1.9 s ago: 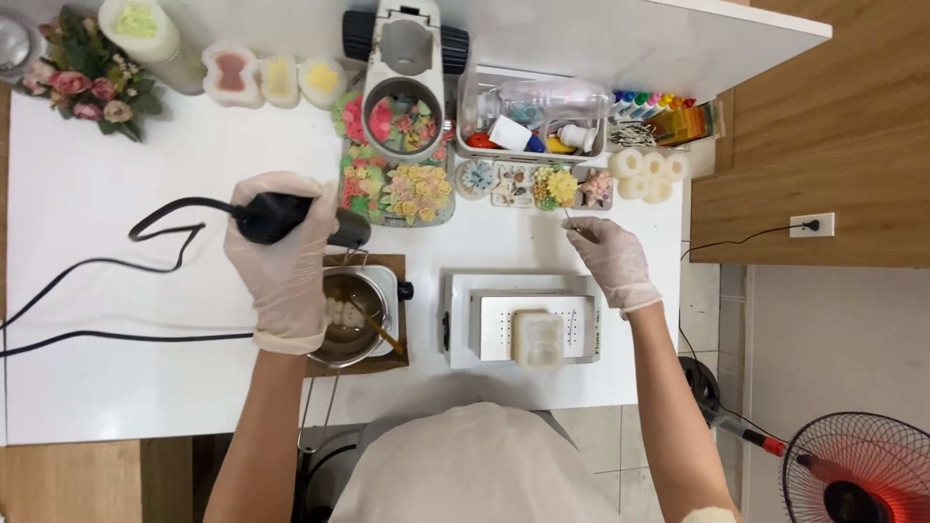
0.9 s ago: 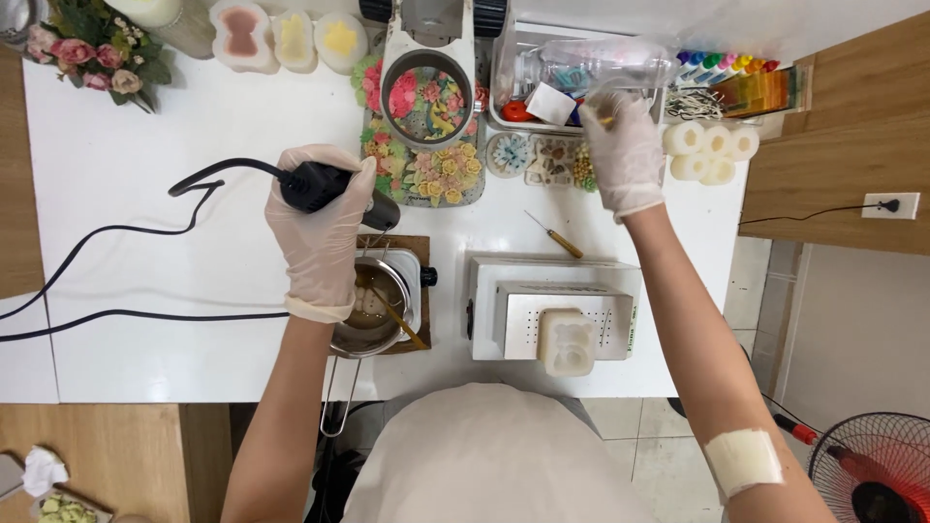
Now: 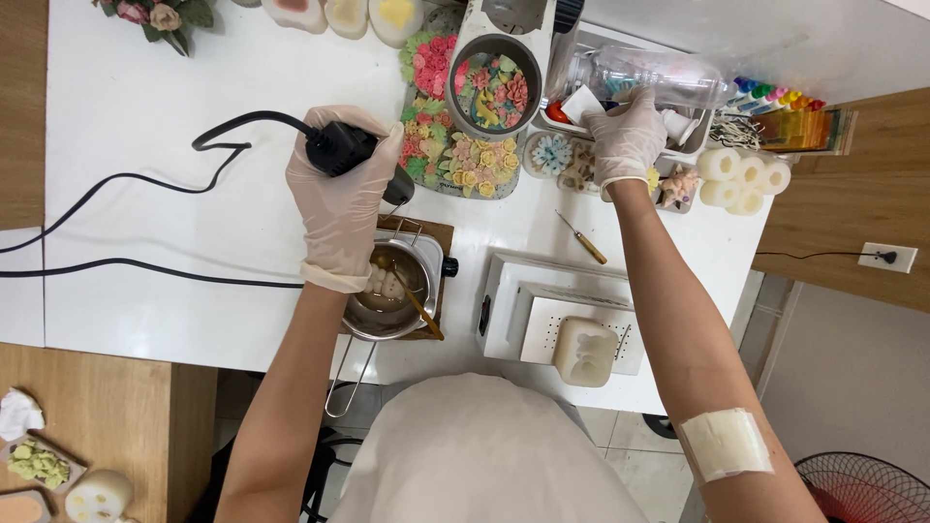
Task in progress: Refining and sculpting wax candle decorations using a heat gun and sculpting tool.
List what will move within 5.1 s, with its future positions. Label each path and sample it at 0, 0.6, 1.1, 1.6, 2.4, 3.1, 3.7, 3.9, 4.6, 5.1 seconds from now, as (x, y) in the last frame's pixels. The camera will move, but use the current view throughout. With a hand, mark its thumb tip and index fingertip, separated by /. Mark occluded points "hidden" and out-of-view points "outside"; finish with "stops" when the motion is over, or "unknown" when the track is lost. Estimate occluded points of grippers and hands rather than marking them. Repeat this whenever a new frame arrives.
black heat gun with red nozzle: (360, 160) (317, 150) (261, 174) (299, 178) (357, 213) (386, 333) (415, 376) (418, 369) (457, 288) (462, 285)
folded white tissue: (581, 105) (496, 217) (514, 217) (512, 191) (497, 215) (644, 353) (593, 472) (492, 412) (506, 324) (481, 327)
left hand: (402, 129)/(374, 130) (356, 119)/(328, 123) (306, 142)/(267, 147) (350, 152)/(313, 158) (403, 190)/(367, 189) (415, 308)/(379, 306) (444, 348)/(411, 342) (454, 345)/(423, 339) (497, 275)/(486, 269) (505, 282)/(494, 268)
right hand: (587, 116)/(619, 108) (516, 224)/(506, 213) (526, 226)/(519, 216) (510, 209)/(508, 201) (517, 229)/(506, 220) (662, 355)/(647, 335) (597, 471)/(595, 464) (500, 419)/(503, 400) (522, 331)/(521, 316) (496, 341)/(487, 324)

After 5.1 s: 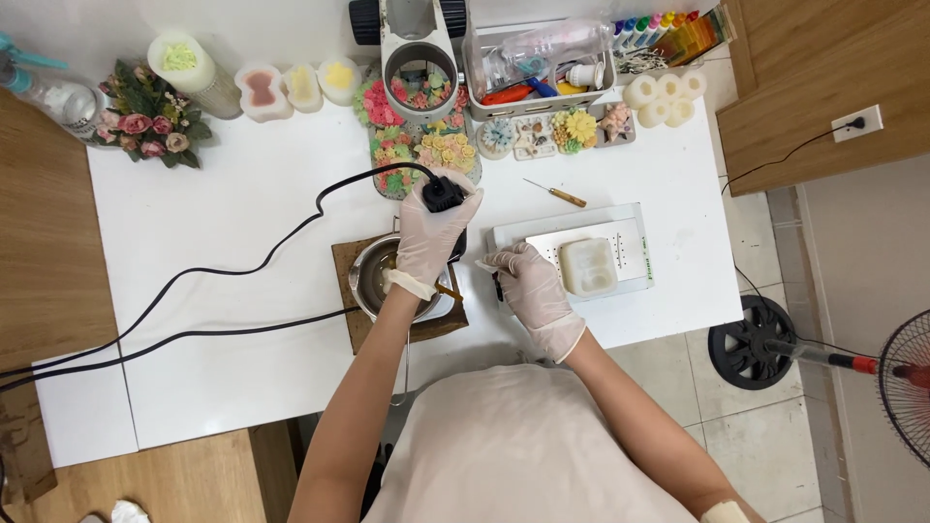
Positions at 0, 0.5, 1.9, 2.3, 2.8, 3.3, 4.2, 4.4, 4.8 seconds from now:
black heat gun with red nozzle: (448, 212) (438, 194) (424, 185) stops
folded white tissue: (487, 266) (469, 276) (457, 257) (474, 247) (458, 246) (469, 256) (459, 251) stops
left hand: (479, 196)/(466, 188) (468, 173)/(454, 166) (454, 163)/(437, 157) (455, 164)/(438, 157) stops
right hand: (504, 272)/(491, 261) (482, 285)/(468, 270) (463, 275)/(462, 264) (485, 267)/(474, 245) (472, 273)/(455, 238) (478, 278)/(464, 251) (456, 255)/(462, 253) stops

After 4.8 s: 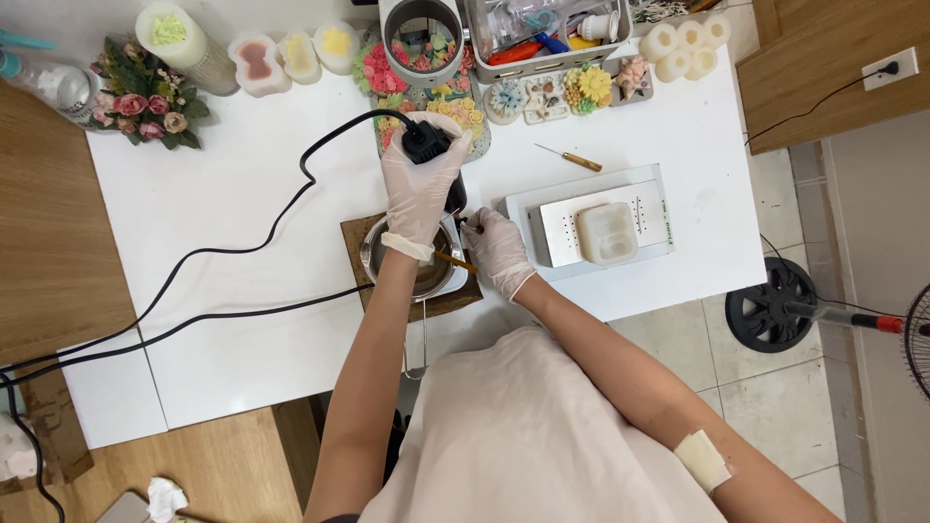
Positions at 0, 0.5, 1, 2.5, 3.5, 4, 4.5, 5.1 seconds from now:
black heat gun with red nozzle: (437, 161) (440, 161) (452, 159) (482, 210) (480, 211) (452, 193) (446, 184) (443, 185)
folded white tissue: (471, 224) (472, 219) (474, 241) (463, 254) (461, 258) (445, 233) (448, 224) (448, 221)
left hand: (468, 136)/(451, 129) (470, 135)/(452, 126) (485, 136)/(472, 127) (514, 220)/(507, 206) (509, 226)/(505, 213) (485, 207)/(477, 192) (481, 193)/(470, 176) (480, 194)/(470, 182)
right hand: (467, 230)/(475, 227) (468, 228)/(475, 227) (474, 252)/(478, 247) (466, 254)/(476, 252) (468, 258)/(469, 250) (449, 224)/(446, 225) (443, 232)/(442, 217) (447, 223)/(445, 215)

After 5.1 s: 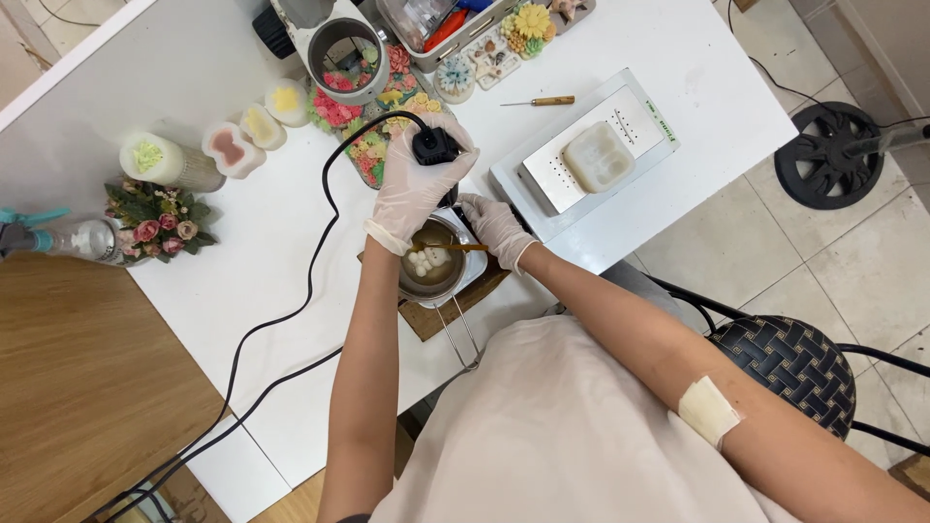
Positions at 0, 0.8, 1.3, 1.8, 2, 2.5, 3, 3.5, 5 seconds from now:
folded white tissue: (464, 203) (480, 213) (465, 201) (476, 217) (474, 207) (474, 215) (478, 214) stops
right hand: (463, 205)/(460, 199) (479, 208)/(478, 208) (472, 214)/(456, 199) (476, 218)/(471, 208) (480, 222)/(470, 201) (467, 219)/(476, 222) (473, 224)/(479, 219) (486, 231)/(480, 220) (482, 228)/(479, 214)

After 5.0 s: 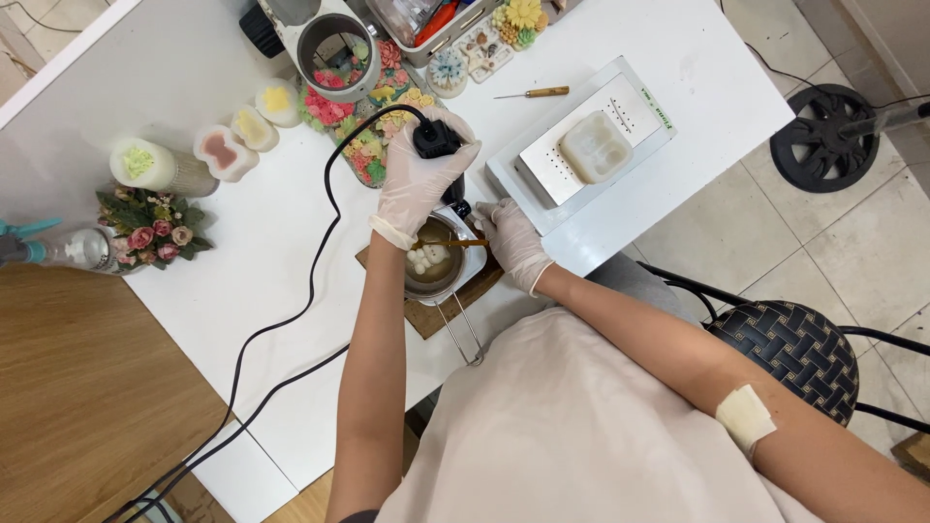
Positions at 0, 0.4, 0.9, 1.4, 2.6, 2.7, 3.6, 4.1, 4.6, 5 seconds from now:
folded white tissue: (481, 212) (481, 206) (472, 191) (489, 211) (474, 211) (470, 207) (479, 193) (477, 209) (471, 216) (470, 195)
right hand: (481, 221)/(478, 207) (478, 218)/(476, 203) (470, 195)/(468, 196) (487, 216)/(486, 221) (476, 214)/(476, 206) (472, 213)/(474, 202) (466, 206)/(470, 199) (476, 198)/(478, 212) (470, 204)/(474, 219) (463, 203)/(469, 203)

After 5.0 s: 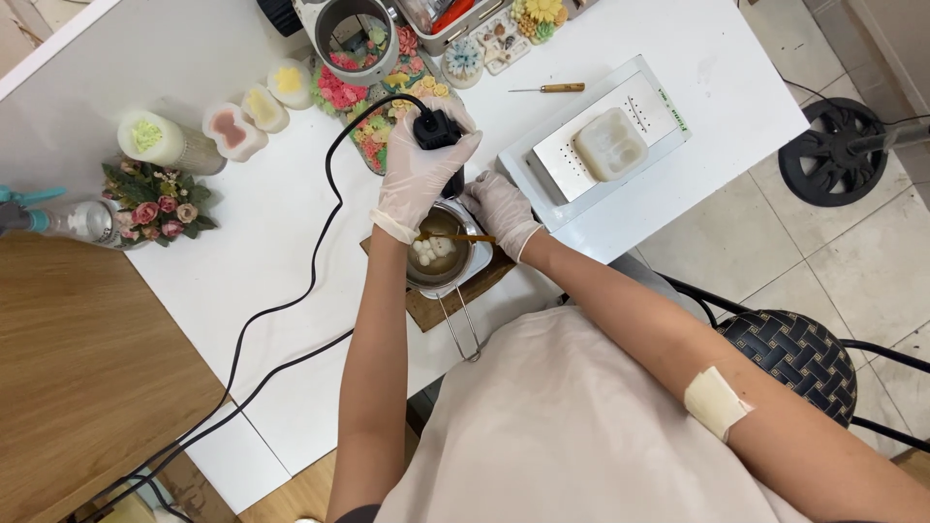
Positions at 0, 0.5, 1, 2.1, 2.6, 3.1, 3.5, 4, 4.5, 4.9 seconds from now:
black heat gun with red nozzle: (443, 147) (443, 147) (441, 149) (285, 384) (338, 434) (331, 397) (331, 387) stops
folded white tissue: (471, 190) (485, 189) (501, 225) (495, 217) (487, 188) (493, 185) (493, 194) (494, 194) (480, 180) (495, 184)
left hand: (477, 139)/(462, 128) (478, 137)/(459, 125) (477, 137)/(458, 125) (179, 455)/(206, 428) (244, 491)/(274, 460) (255, 435)/(275, 415) (256, 412)/(288, 414) (274, 402)/(293, 407) (294, 410)/(297, 418) (296, 413)/(293, 420)
right hand: (463, 198)/(469, 198) (482, 185)/(491, 196) (493, 229)/(503, 231) (498, 213)/(489, 214) (484, 174)/(487, 194) (488, 178)/(488, 193) (489, 180)/(489, 188) (492, 184)/(486, 189) (482, 183)/(479, 170) (495, 186)/(496, 182)

